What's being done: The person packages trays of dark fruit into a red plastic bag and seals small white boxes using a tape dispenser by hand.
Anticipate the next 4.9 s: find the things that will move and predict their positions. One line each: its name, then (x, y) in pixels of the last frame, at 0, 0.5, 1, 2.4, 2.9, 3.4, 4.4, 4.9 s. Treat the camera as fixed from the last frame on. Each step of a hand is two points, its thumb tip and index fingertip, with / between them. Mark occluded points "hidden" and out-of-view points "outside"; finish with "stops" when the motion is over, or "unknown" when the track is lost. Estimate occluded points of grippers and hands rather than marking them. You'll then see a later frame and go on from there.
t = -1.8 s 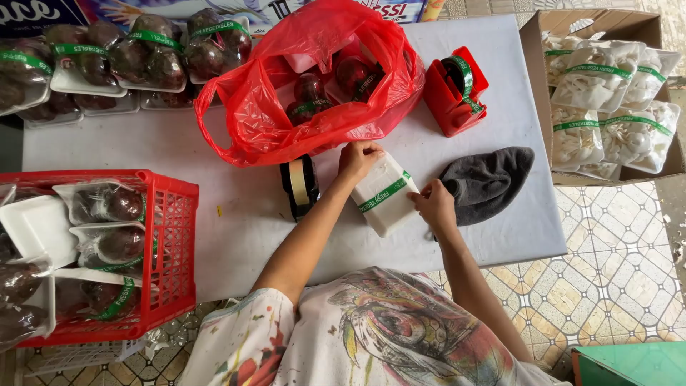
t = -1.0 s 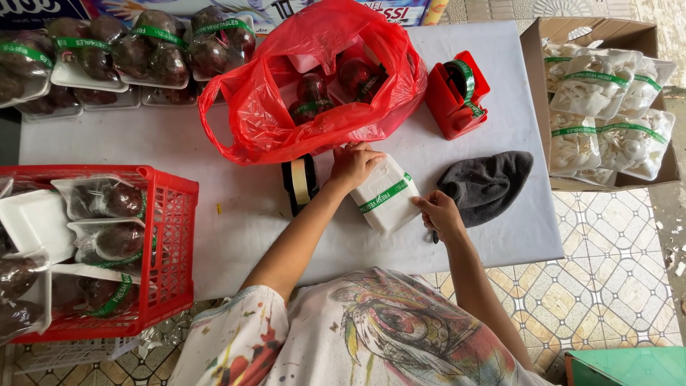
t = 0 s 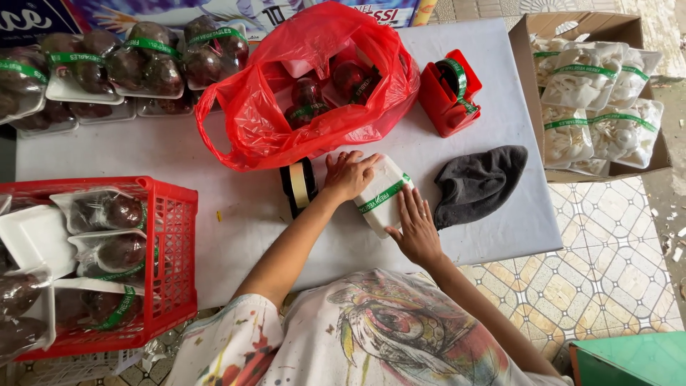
left hand: (370, 170)/(379, 156) (363, 176)/(364, 163) (313, 244)/(298, 243) (307, 222)/(311, 222) (317, 222)/(319, 221) (317, 227)/(318, 224) (348, 172)/(349, 173) (355, 170)/(354, 168)
right hand: (381, 228)/(399, 191) (410, 231)/(409, 222) (303, 195)/(320, 205) (326, 279)/(324, 286) (328, 274)/(327, 276) (337, 270)/(337, 273) (390, 210)/(387, 218) (387, 219)/(383, 228)

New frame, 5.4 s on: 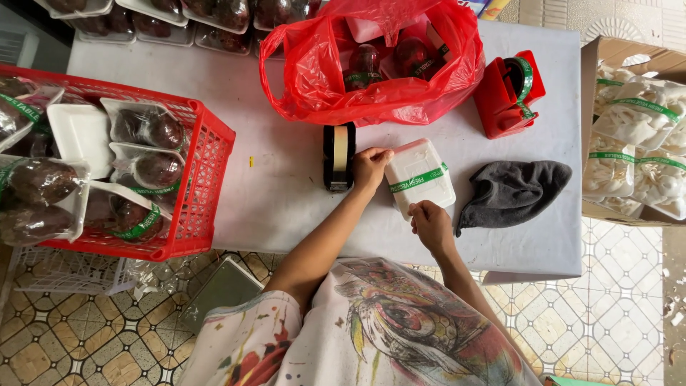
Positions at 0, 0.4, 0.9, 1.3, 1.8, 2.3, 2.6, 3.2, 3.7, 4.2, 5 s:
left hand: (393, 153)/(391, 151) (393, 151)/(387, 150) (390, 149)/(386, 150) (386, 148)/(383, 148) (392, 156)/(382, 152) (387, 155)/(383, 152) (388, 157)/(381, 151) (386, 158)/(380, 153) (381, 158)/(377, 153) (378, 172)/(367, 162) (414, 146)/(396, 157)
right hand: (415, 207)/(409, 216) (413, 210)/(409, 221) (413, 213)/(412, 227) (412, 217)/(413, 229) (387, 238)/(402, 200) (376, 206)/(384, 163) (382, 240)/(388, 198) (396, 251)/(397, 224) (404, 257)/(404, 232) (444, 205)/(454, 186) (420, 169)/(429, 153)

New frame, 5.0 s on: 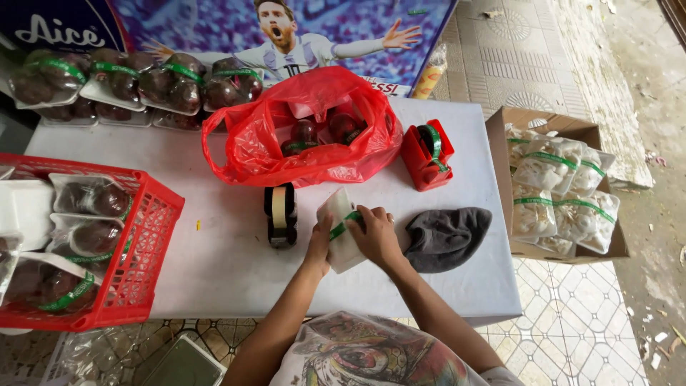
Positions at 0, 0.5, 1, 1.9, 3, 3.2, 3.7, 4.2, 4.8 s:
white foam tray of dark fruit with green band: (343, 228) (321, 239) (285, 257) (189, 106) (161, 59) (165, 60) (156, 62) (179, 72) (173, 70)
left hand: (334, 202)/(328, 214) (291, 205)/(337, 217) (263, 226)/(273, 209) (95, 114)/(167, 113) (117, 70)/(170, 74) (121, 70)/(168, 84) (106, 68)/(150, 82) (144, 73)/(170, 99) (180, 108)/(199, 130)
right hand: (347, 222)/(356, 208) (345, 253)/(359, 223) (310, 232)/(280, 238) (243, 136)/(244, 120) (318, 218)/(316, 210) (319, 187)/(313, 182) (284, 124)/(277, 118) (311, 139)/(327, 147) (272, 127)/(310, 150)

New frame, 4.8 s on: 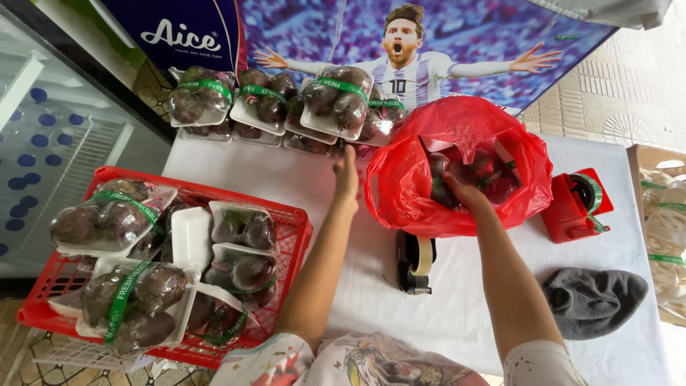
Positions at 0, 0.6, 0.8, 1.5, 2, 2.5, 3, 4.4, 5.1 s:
white foam tray of dark fruit with green band: (444, 180) (460, 166) (493, 158) (512, 247) (553, 308) (650, 361) outside (678, 342) (676, 326)
dark gray cloth with green lining: (595, 301) (595, 301) (595, 301) (595, 301) (565, 294) (680, 306) outside (582, 326) (667, 348)
left hand: (349, 144)/(346, 159) (365, 171)/(360, 181) (366, 171)/(355, 177) (494, 204)/(550, 218) (529, 263)/(595, 286) (598, 305)/(683, 331) (638, 315)/outside (671, 326)/(620, 269) outside/(605, 254)
right hand: (432, 167)/(453, 187) (444, 157)/(458, 170) (470, 161)/(500, 162) (554, 262)/(548, 231) (613, 297)/(608, 311) outside outside (641, 312)/(630, 292) (649, 340)/(646, 310)

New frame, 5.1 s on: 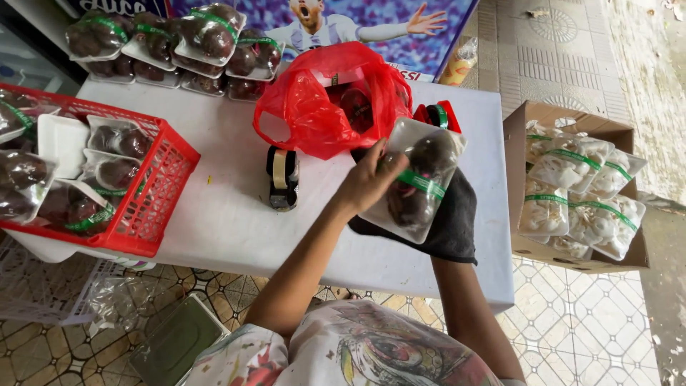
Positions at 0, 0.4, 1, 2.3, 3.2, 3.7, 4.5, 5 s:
white foam tray of dark fruit with green band: (416, 180) (402, 171) (379, 170) (390, 195) (366, 227) stops
dark gray cloth with green lining: (448, 223) (428, 199) (395, 224) (460, 236) stops
left hand: (407, 157)/(387, 138) (391, 169)/(401, 153) (364, 157)/(396, 153) (365, 168)/(366, 156) (344, 207)/(346, 200) (292, 223)/(281, 223) (284, 212)/(283, 205) (274, 213)/(280, 216)
right hand: (417, 207)/(420, 184) (403, 214)/(413, 181) (411, 206)/(414, 182) (404, 202)/(415, 187) (385, 224)/(408, 219) (285, 190)/(296, 198) (265, 235)/(268, 242) (261, 276)/(263, 281)

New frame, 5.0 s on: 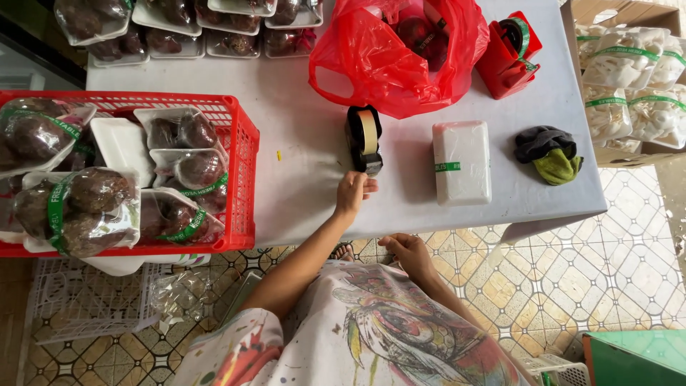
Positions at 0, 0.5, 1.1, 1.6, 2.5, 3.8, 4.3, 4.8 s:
left hand: (366, 173)/(367, 176) (377, 179)/(375, 177) (444, 144)/(442, 140) (449, 129)/(446, 128) (448, 126)/(441, 127) (425, 138)/(424, 136) (385, 180)/(385, 179) (375, 168)/(365, 163)
right hand: (382, 239)/(381, 243) (386, 235)/(383, 241) (450, 210)/(454, 206) (454, 195)/(465, 194) (428, 156)/(446, 130) (450, 228)/(447, 216) (379, 148)/(380, 156) (369, 154)/(370, 155)

